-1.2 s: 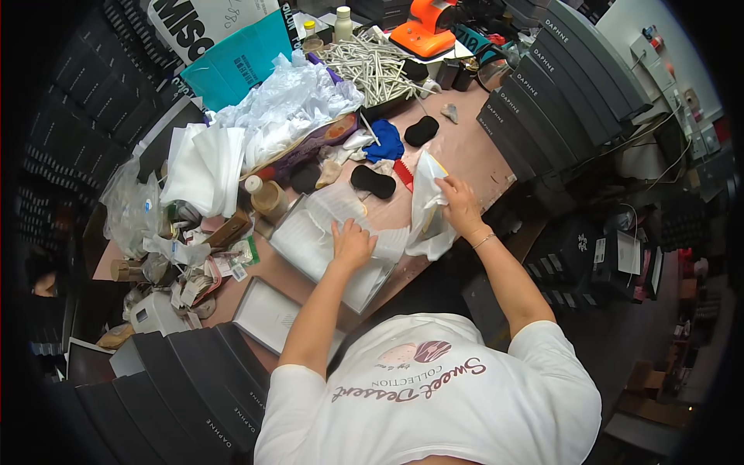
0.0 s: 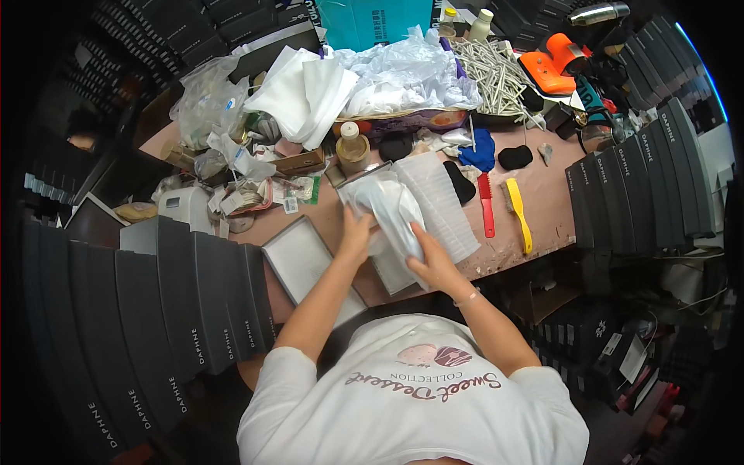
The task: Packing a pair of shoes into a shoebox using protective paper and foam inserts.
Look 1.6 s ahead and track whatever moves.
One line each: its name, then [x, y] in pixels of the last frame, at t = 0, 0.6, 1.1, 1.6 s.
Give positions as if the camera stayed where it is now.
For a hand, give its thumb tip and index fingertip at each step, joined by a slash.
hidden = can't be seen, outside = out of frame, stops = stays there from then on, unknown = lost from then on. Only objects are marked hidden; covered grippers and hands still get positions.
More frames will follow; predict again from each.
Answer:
grey shoebox lid: [305, 263] [307, 269] [346, 201] [383, 239]
white protective paper sheet: [439, 206] [438, 204] [398, 216] hidden
grey shoebox base: [393, 230] [393, 230] [393, 230] [384, 246]
left hand: [376, 217]/[367, 199] [346, 276]/[335, 258] [350, 255]/[335, 225] [367, 264]/[363, 270]
right hand: [409, 263]/[413, 228] [436, 251]/[435, 242] [394, 281]/[395, 269] [415, 257]/[423, 246]

